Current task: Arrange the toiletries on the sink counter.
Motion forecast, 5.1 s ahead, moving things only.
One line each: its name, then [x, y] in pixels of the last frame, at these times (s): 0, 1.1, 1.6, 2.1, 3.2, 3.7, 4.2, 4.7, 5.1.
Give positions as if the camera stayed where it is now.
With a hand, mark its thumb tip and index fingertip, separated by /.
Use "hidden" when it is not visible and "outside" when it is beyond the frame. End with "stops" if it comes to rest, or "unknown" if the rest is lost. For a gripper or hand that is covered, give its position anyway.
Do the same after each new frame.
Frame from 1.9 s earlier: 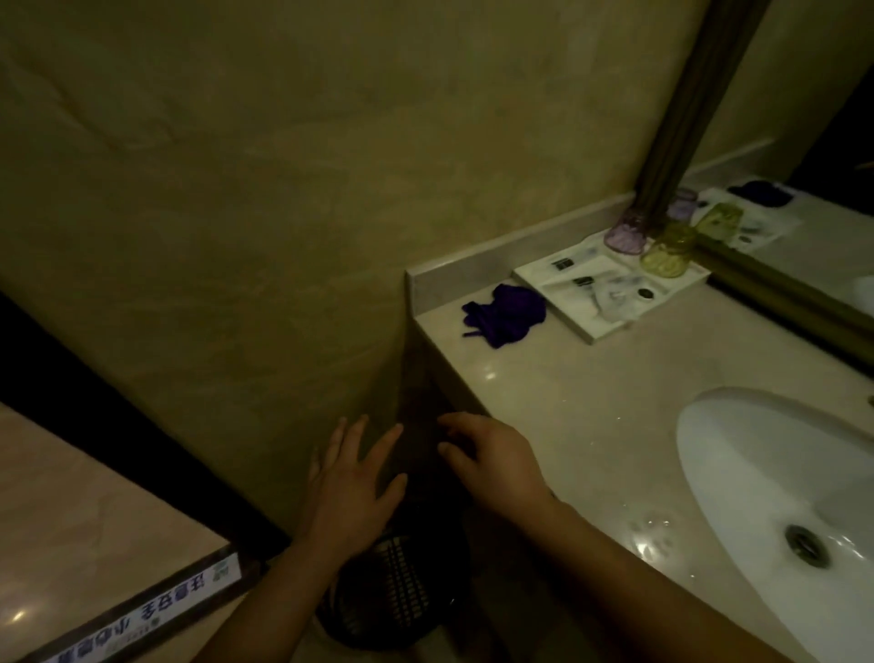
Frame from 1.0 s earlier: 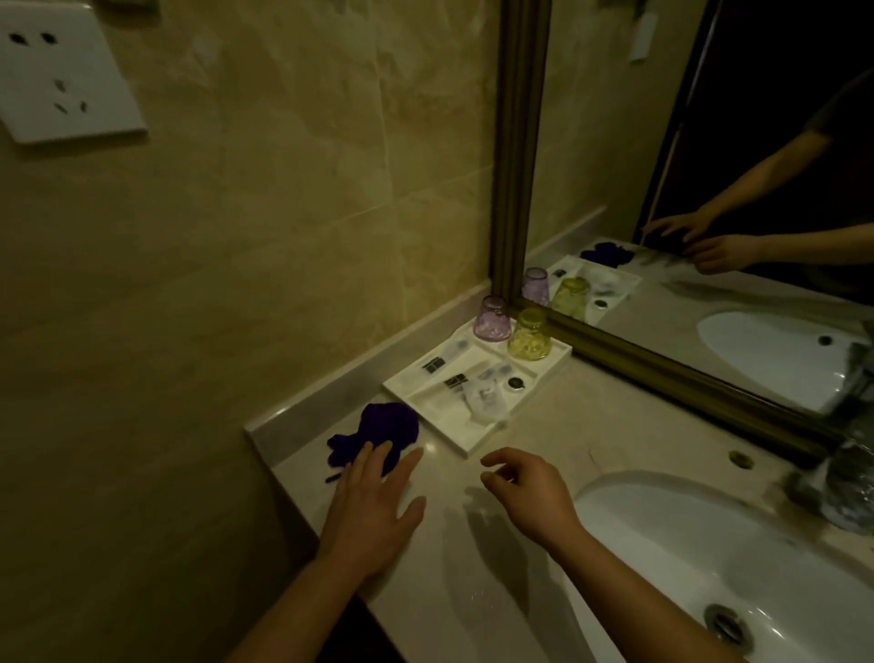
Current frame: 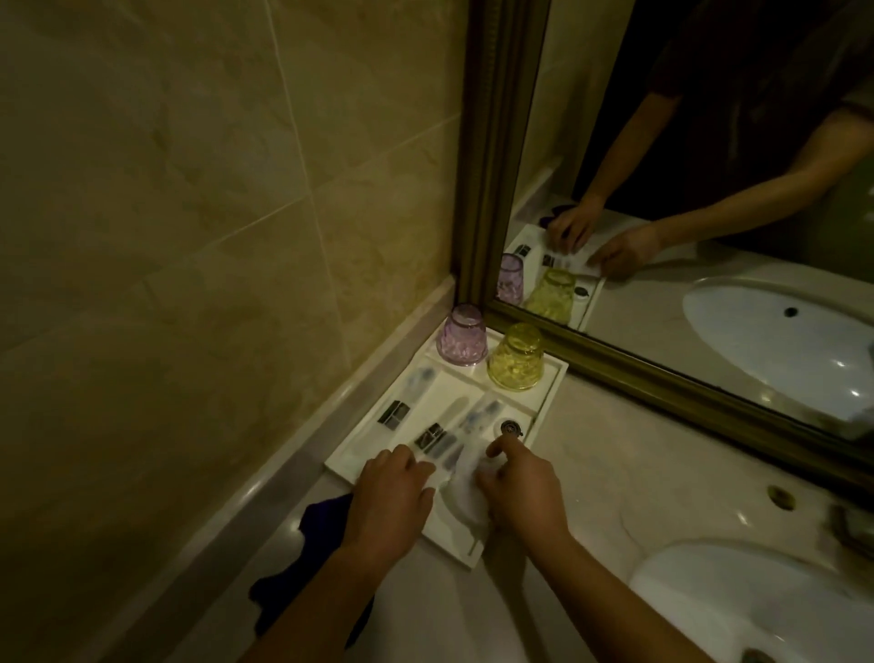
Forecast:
clear shower cap packet: [471, 484] [461, 492] [461, 492] [461, 492] [461, 492] [429, 490] [458, 496] [480, 480] [483, 473]
comb packet with black label: [430, 437] [431, 438] [432, 438] [438, 428] [482, 407] [446, 434] [444, 445] stops
wrapped blue toothbrush: [456, 435] [456, 435] [456, 435] [456, 435] [428, 423] stops
left hand: [433, 479]/[434, 460] [379, 465]/[401, 459] [396, 460]/[396, 461] [387, 445]/[383, 448] [401, 441]/[401, 454] [395, 446]/[406, 435] [428, 479]/[432, 459] [437, 502]/[442, 484] [455, 492]/[469, 476]
right hand: [479, 465]/[485, 455] [466, 414]/[467, 409] [457, 406]/[453, 403] [457, 406]/[453, 398] [492, 436]/[492, 437] [438, 456]/[448, 442] [462, 483]/[456, 473] [510, 430]/[504, 413] [512, 425]/[506, 418]

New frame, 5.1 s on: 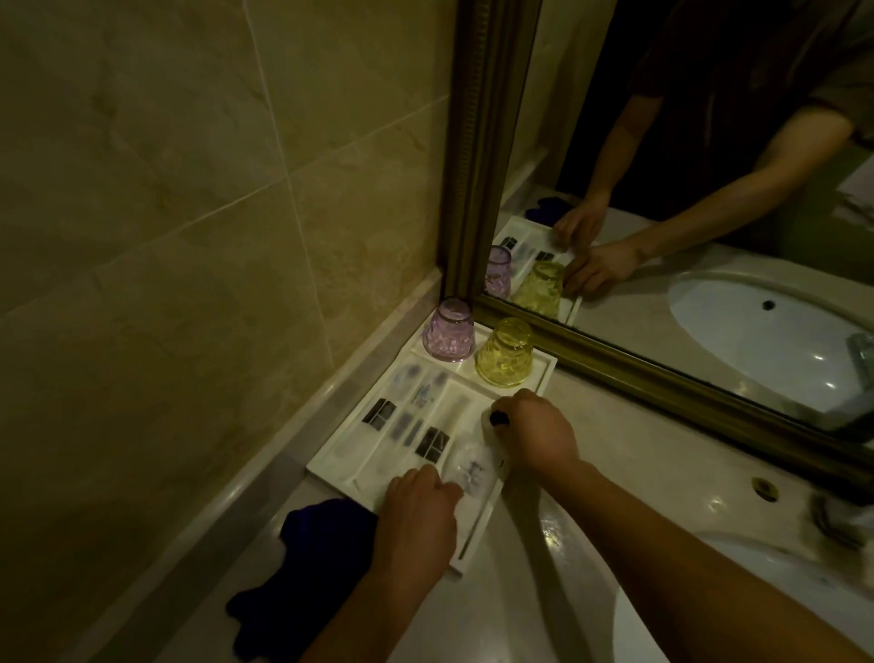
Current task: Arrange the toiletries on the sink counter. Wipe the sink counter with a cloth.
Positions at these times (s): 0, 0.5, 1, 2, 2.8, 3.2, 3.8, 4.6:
purple cloth: [307, 571] [307, 571] [307, 571] [324, 586] outside outside outside outside
clear shower cap packet: [472, 472] [464, 477] [463, 477] [455, 485] stops
left hand: [444, 493]/[458, 476] [439, 509]/[447, 497] [465, 525]/[458, 507] [342, 579]/[320, 520] outside [288, 661]/[300, 612] outside/[338, 607] outside/[406, 644]
right hand: [502, 422]/[495, 415] [472, 460]/[477, 438] [482, 470]/[467, 455] [418, 568]/[399, 545] outside outside outside outside

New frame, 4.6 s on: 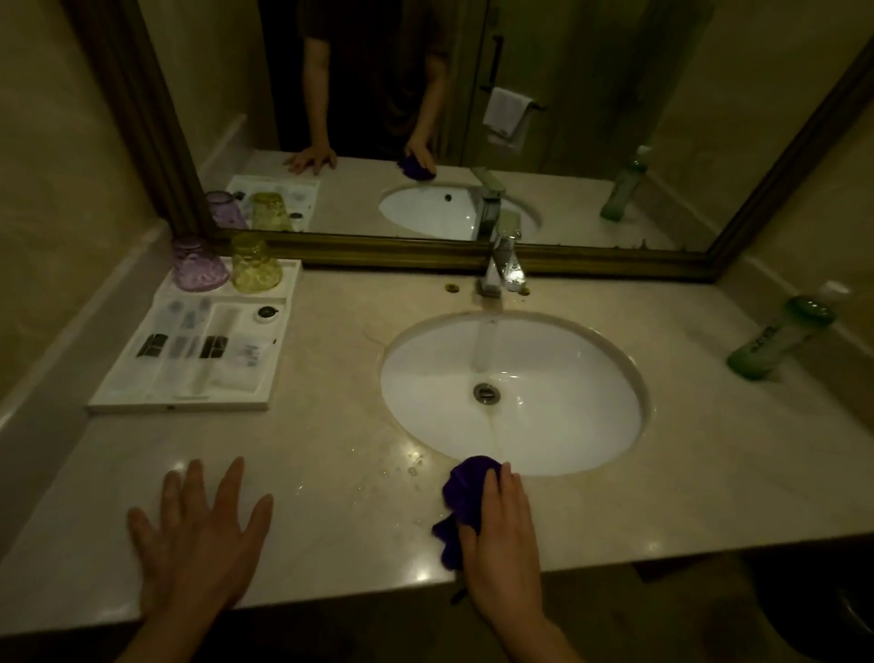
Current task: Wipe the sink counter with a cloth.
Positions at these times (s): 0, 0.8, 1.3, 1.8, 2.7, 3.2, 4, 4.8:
purple cloth: [468, 506] [467, 538] [529, 529] [488, 511] [465, 490] [610, 494] [573, 493] [401, 456]
right hand: [466, 513]/[498, 461] [468, 567]/[487, 494] [540, 548]/[549, 496] [487, 525]/[507, 475] [460, 512]/[474, 459] [619, 519]/[626, 476] [574, 510]/[585, 465] [408, 466]/[419, 420]

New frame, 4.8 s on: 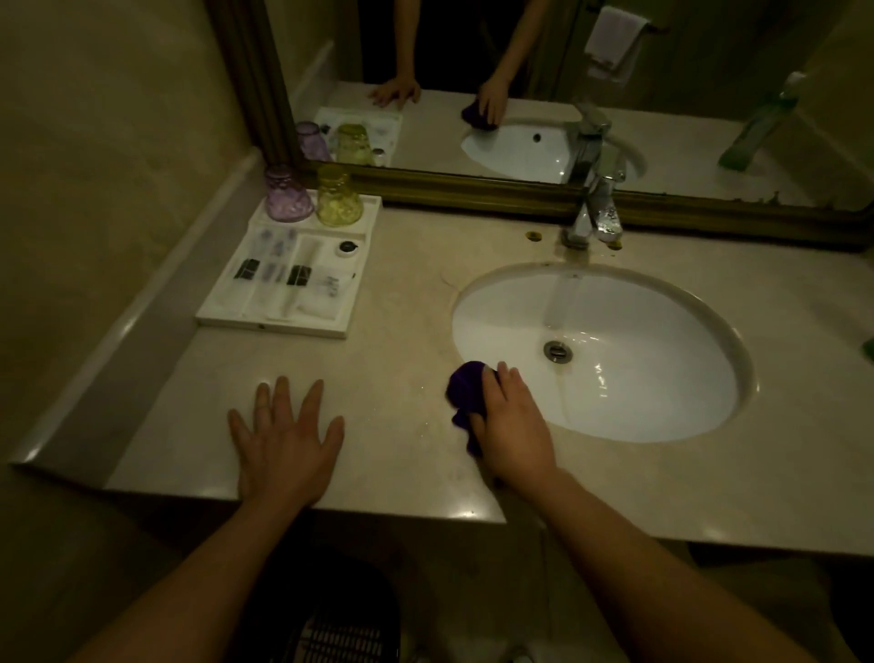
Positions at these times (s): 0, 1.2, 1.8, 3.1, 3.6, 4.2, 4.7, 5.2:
purple cloth: [470, 399] [439, 448] [458, 415] [489, 407] [497, 412] [429, 414] [589, 470] [419, 433]
left hand: [335, 418]/[313, 385] [328, 417]/[314, 383] [327, 417]/[315, 384] [323, 418]/[312, 381] [324, 419]/[313, 381] [322, 419]/[313, 383] [324, 420]/[314, 382] [296, 418]/[289, 381]
right hand: [475, 410]/[491, 366] [443, 485]/[434, 431] [439, 407]/[440, 363] [479, 395]/[498, 373] [491, 404]/[504, 384] [411, 410]/[430, 378] [581, 478]/[602, 451] [403, 445]/[410, 406]

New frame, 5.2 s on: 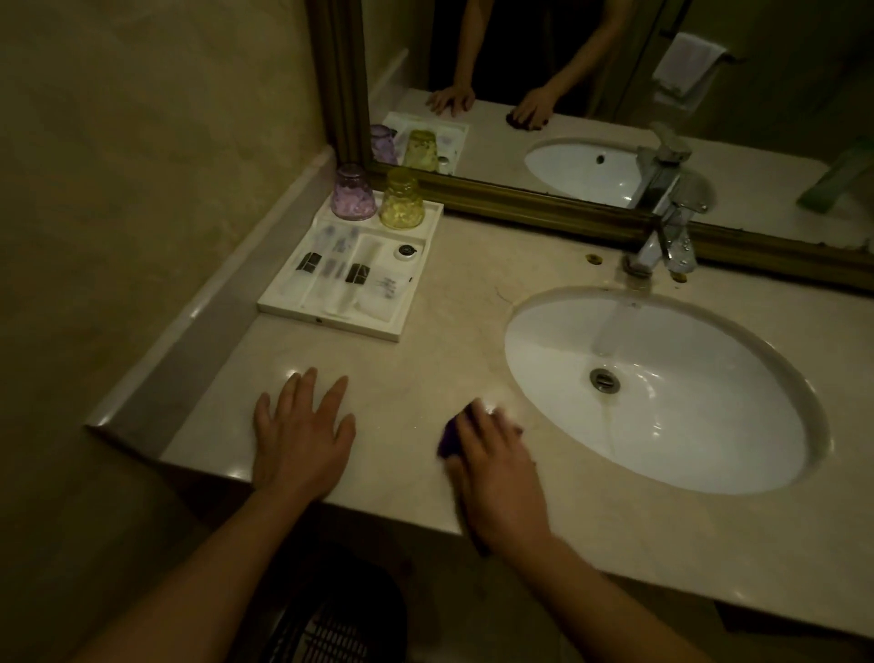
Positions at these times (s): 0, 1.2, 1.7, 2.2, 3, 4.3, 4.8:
purple cloth: [467, 448] [445, 384] [325, 420] [402, 381] [469, 395] [295, 421] [487, 465]
left hand: [346, 415]/[340, 378] [316, 410]/[313, 389] [271, 433]/[265, 401] [289, 421]/[271, 392] [328, 415]/[317, 385] [246, 443]/[227, 402] [399, 437]/[388, 395]
right hand: [450, 458]/[460, 419] [440, 386]/[440, 359] [309, 441]/[313, 404] [396, 384]/[398, 357] [455, 410]/[464, 377] [297, 445]/[276, 415] [487, 482]/[478, 441]

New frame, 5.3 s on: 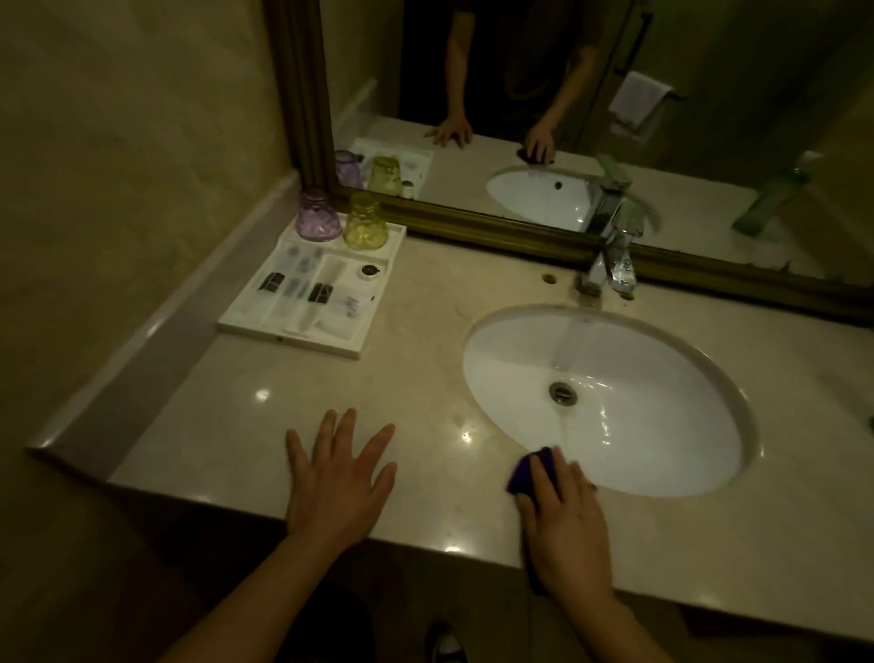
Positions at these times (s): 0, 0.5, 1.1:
purple cloth: [534, 485] [317, 407] [250, 402]
left hand: [390, 461]/[385, 419] [267, 459]/[249, 421] [212, 449]/[157, 420]
right hand: [523, 499]/[537, 462] [306, 422]/[301, 389] [245, 384]/[245, 357]

